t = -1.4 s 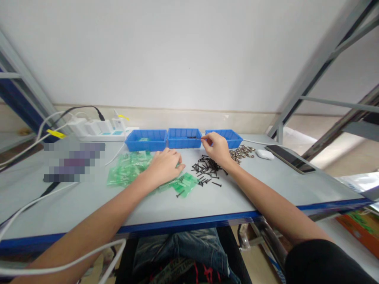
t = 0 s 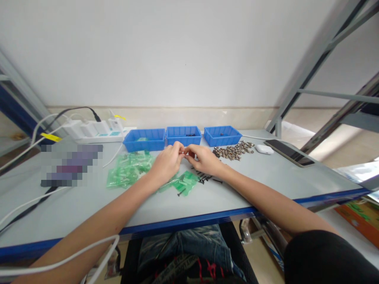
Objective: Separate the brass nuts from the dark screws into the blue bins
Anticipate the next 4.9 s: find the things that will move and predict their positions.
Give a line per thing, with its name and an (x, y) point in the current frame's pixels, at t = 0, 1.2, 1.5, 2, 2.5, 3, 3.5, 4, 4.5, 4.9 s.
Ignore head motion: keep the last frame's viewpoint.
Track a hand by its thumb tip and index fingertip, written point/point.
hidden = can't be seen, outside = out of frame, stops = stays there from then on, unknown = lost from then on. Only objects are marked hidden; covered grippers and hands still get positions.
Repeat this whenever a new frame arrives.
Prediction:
left hand: (182, 155)/(183, 152) (183, 153)/(183, 154) (183, 153)/(184, 152) (183, 152)/(183, 158) (179, 151)/(178, 155) (182, 153)/(180, 160) (183, 153)/(182, 154) (182, 152)/(181, 154) (181, 151)/(180, 152) (181, 151)/(180, 150)
right hand: (188, 157)/(184, 157) (188, 153)/(186, 154) (189, 152)/(187, 154) (189, 152)/(182, 151) (186, 152)/(180, 151) (187, 153)/(182, 154) (187, 152)/(185, 155) (188, 149)/(185, 150) (186, 145)/(185, 150) (184, 149)/(185, 155)

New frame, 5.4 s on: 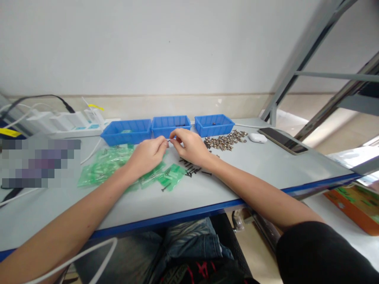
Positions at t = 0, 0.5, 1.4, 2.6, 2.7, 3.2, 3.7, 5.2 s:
dark screw: (169, 140) (177, 132) (186, 124) hidden hidden hidden hidden hidden
dark screw: (166, 187) (166, 187) (172, 179) (175, 130) (177, 136) (175, 137) hidden hidden
left hand: (168, 142)/(167, 149) (168, 147)/(166, 146) (166, 174)/(171, 178) (170, 133)/(172, 134) (173, 135)/(175, 137) (173, 141)/(175, 139) (175, 142)/(172, 148) (176, 147)/(173, 144)
right hand: (174, 140)/(170, 139) (182, 132)/(180, 133) (189, 125)/(189, 124) (178, 135)/(176, 133) (179, 137)/(178, 135) (177, 139)/(176, 142) (175, 138)/(176, 142) (175, 142)/(177, 148)

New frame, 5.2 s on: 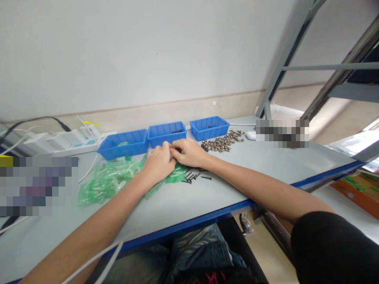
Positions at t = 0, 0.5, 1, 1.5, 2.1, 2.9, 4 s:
dark screw: hidden (172, 145) (173, 145) (172, 144) (184, 130) hidden hidden
small green plastic bag: (176, 174) (176, 174) (176, 174) (176, 174) (177, 174) hidden (164, 172)
left hand: (173, 155)/(170, 151) (172, 149)/(170, 151) (171, 148)/(171, 149) (170, 146)/(171, 148) (185, 159)/(184, 156) (175, 160)/(180, 162) (168, 136)/(169, 136)
right hand: (172, 150)/(174, 155) (173, 145)/(174, 149) (176, 145)/(173, 147) (176, 145)/(173, 144) (189, 129)/(187, 131) (178, 148)/(177, 151) (168, 146)/(170, 147)

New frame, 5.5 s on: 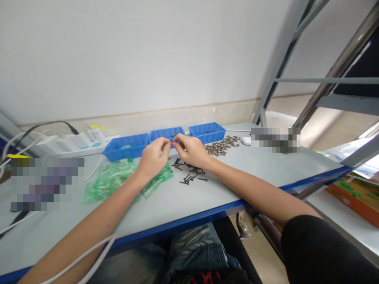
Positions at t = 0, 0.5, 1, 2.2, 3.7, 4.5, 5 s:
dark screw: (172, 143) (172, 143) (172, 145) (181, 135) hidden hidden hidden
left hand: (170, 145)/(171, 146) (170, 147)/(171, 146) (170, 148)/(171, 148) (166, 157)/(164, 160) (170, 150)/(171, 148) stops
right hand: (174, 144)/(174, 145) (175, 142)/(175, 146) (175, 147)/(173, 147) (185, 134)/(183, 134) (173, 146)/(173, 149) (173, 148)/(171, 146) (173, 145)/(173, 149)

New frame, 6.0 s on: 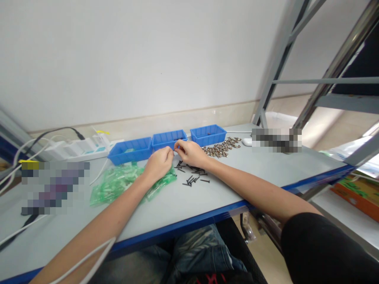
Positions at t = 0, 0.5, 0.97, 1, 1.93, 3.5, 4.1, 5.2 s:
dark screw: (174, 150) (173, 149) (177, 140) (179, 139) (184, 137) hidden hidden hidden
left hand: (172, 151)/(173, 157) (172, 151)/(173, 156) (177, 157)/(176, 160) (177, 158)/(176, 160) (177, 162)/(176, 164) (176, 158)/(176, 156) (181, 157)/(180, 156) (184, 159)/(183, 158)
right hand: (177, 150)/(174, 149) (176, 150)/(173, 148) (182, 142)/(180, 143) (183, 141)/(181, 142) (188, 137)/(186, 137) unknown

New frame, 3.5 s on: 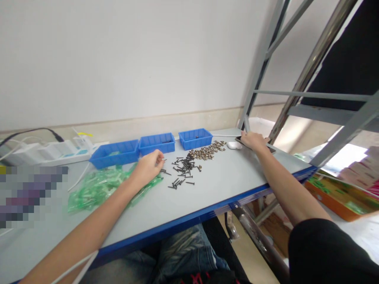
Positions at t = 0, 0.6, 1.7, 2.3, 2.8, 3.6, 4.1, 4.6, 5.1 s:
dark screw: (165, 160) (171, 160) (171, 159) (174, 161) (174, 163) (168, 162) (159, 152) (172, 141) hidden
left hand: (162, 162)/(163, 160) (167, 161)/(166, 160) (169, 163)/(169, 162) (172, 166)/(172, 165) (172, 167)/(172, 167) (167, 163)/(169, 167) (158, 154)/(161, 157) (157, 169)/(160, 172) (159, 158)/(161, 160)

